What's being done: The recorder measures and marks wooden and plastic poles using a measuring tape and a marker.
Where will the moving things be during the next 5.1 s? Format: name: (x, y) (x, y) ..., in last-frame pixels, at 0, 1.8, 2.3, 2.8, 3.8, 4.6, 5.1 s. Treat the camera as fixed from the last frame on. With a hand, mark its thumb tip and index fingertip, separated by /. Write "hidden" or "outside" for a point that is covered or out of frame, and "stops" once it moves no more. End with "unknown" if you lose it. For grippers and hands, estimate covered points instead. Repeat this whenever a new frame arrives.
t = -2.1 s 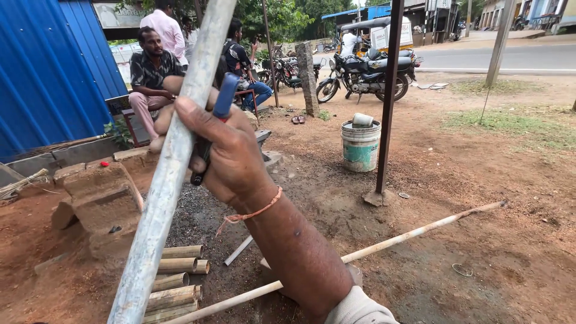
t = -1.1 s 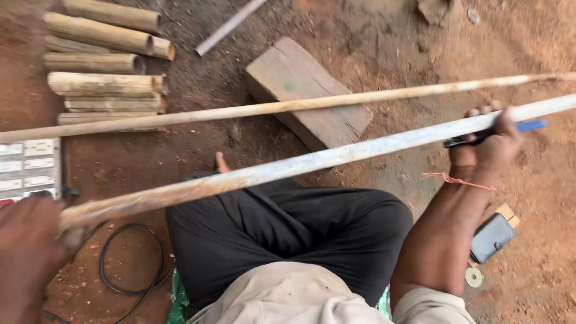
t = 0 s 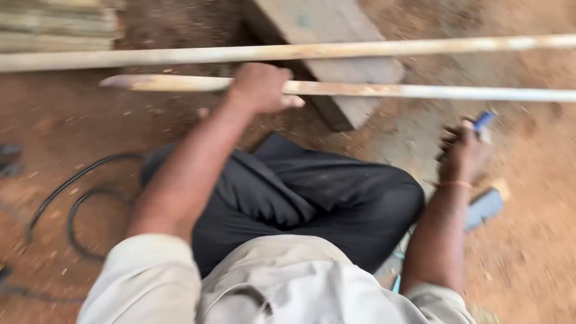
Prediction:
grey-white pole with rusty end: (432, 92) (461, 64) (428, 72) (463, 61) (436, 76) (444, 81) (434, 102)
black and blue marker: (477, 126) (411, 166) stops
small white abrasive disc: hidden hidden hidden (391, 61) (353, 67) (373, 64) (379, 96)
left hand: (301, 96)/(284, 86) (258, 86)/(239, 62) (250, 69)/(226, 59) (280, 80)/(255, 63) (286, 76)/(263, 67) (285, 73)/(262, 63) (270, 98)/(257, 85)
right hand: (468, 124)/(468, 120) (459, 216)/(460, 214) (494, 206)/(496, 193) (386, 69)/(400, 61) (345, 86)/(352, 73) (365, 79)/(371, 60) (360, 99)/(364, 85)

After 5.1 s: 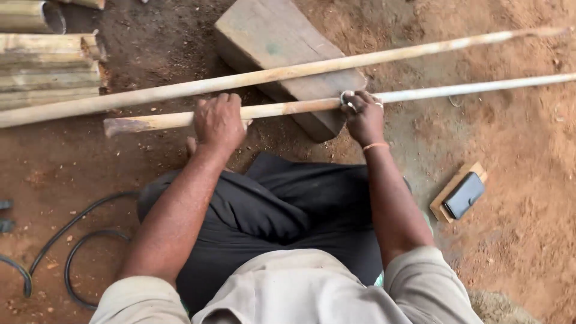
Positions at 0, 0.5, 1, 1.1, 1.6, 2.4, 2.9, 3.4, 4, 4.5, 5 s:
grey-white pole with rusty end: (396, 95) (388, 88) (395, 84) (392, 86) (386, 85) (410, 89) (411, 89) (407, 88) (397, 95) (389, 100) (478, 159)
small white abrasive disc: (347, 99) (284, 94) (307, 92) (329, 88) (335, 87) (342, 99) (375, 96) (360, 97) (377, 103) (436, 158) (417, 154)
left hand: (250, 118)/(235, 107) (240, 120)/(229, 109) (249, 122)/(230, 120) (248, 122)/(229, 122) (242, 122)/(226, 131) (251, 128)/(236, 122) (232, 123)/(229, 123) (235, 121)/(234, 110) (296, 133)/(290, 101) (347, 136)/(358, 90) (396, 113)/(390, 40)
right hand: (331, 104)/(332, 92) (316, 95)/(309, 91) (318, 92)/(313, 89) (325, 92)/(319, 88) (323, 99)/(324, 89) (358, 103)/(359, 95) (362, 94)/(365, 90) (350, 88)/(352, 87) (368, 106)/(374, 101) (438, 162)/(452, 160) unknown

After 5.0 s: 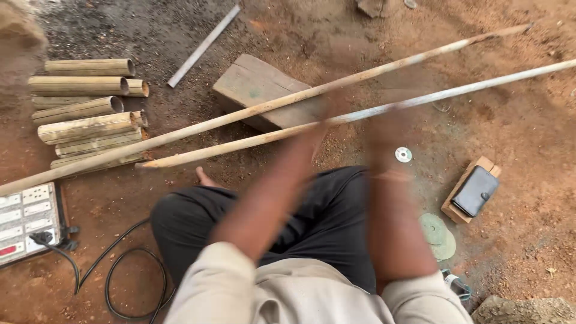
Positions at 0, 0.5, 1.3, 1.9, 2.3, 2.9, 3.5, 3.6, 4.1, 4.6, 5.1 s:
grey-white pole with rusty end: (378, 111) (378, 111) (378, 111) (329, 106) (252, 114) (293, 126) (380, 107) (380, 107) (380, 107) (380, 107) (365, 114)
black and blue marker: (376, 176) (376, 176) (376, 176) (376, 176) (376, 176) (376, 176) (328, 186) (329, 183) (422, 172) (259, 140) (261, 149)
left hand: (319, 97)/(305, 60) (357, 165)/(350, 128) (144, 147)/(140, 149) (174, 135)/(184, 148) (189, 115)/(198, 125) (180, 172)/(183, 174) (289, 174)/(289, 158) (296, 183)/(297, 175) (239, 175)/(236, 172) (203, 140)/(201, 150) (220, 167)/(217, 162)

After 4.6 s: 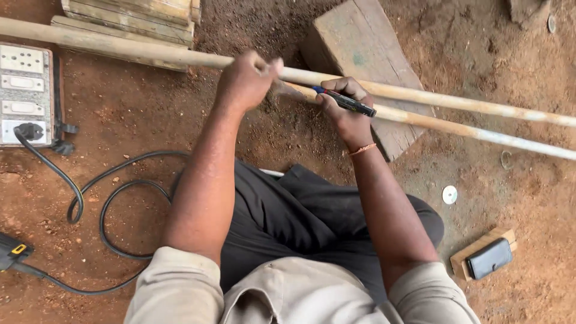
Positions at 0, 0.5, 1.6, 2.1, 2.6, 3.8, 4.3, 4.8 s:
grey-white pole with rusty end: (468, 131) (459, 127) (454, 122) (455, 122) (468, 124) (440, 118) (444, 120) (492, 83)
beige pole with end cap: (311, 77) (311, 77) (311, 77) (311, 77) (311, 77) (311, 77) (311, 77) (354, 60)
black and blue marker: (345, 101) (336, 110) (326, 109) (327, 109) (431, 152) (327, 107) (390, 127) (452, 160)
left hand: (282, 66)/(270, 74) (283, 109)/(281, 100) (286, 102)/(283, 98) (287, 103)/(284, 97) (286, 105)/(282, 97) (281, 105)/(280, 99) (283, 107)/(280, 91) (270, 39)/(267, 45)
right hand: (320, 99)/(326, 95) (308, 106)/(315, 103) (301, 105)/(308, 99) (301, 106)/(307, 98) (326, 111)/(326, 111) (299, 107)/(304, 98) (368, 105)/(373, 95) (465, 156)/(456, 150)

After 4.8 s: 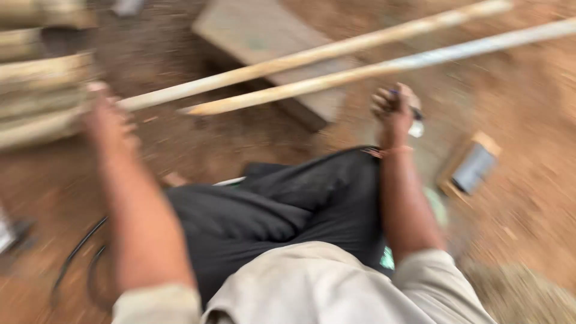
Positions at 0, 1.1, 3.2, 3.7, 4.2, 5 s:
beige pole with end cap: (261, 69) (237, 27) hidden outside stops
black and blue marker: (407, 104) (428, 120) outside (408, 254) hidden hidden
blue and white measuring tape: hidden hidden (426, 274) (426, 274) (415, 244) (394, 188)
left hand: (174, 93)/(178, 98) (118, 5)/(128, 17) unknown
right hand: (411, 99)/(400, 98) (416, 111)/(419, 103) (564, 238)/(553, 230) (390, 261)/(397, 247) unknown

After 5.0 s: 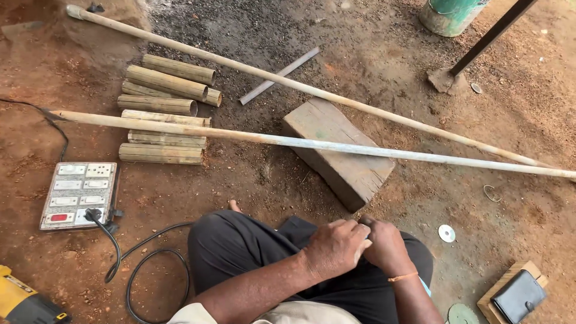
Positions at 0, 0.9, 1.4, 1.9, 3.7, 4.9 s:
black and blue marker: hidden hidden (415, 227) (380, 219) hidden (261, 164)
blue and white measuring tape: (423, 286) (413, 285) (381, 265) (338, 278) (368, 224) (231, 165)
left hand: (369, 248)/(364, 235) (351, 233)/(351, 217) (359, 212)/(367, 199) (351, 206)/(336, 208) (290, 121)/(298, 110) (135, 166)/(124, 155)
right hand: (358, 240)/(360, 226) (342, 237)/(343, 229) (376, 213)/(380, 209) (345, 216)/(365, 188) unknown

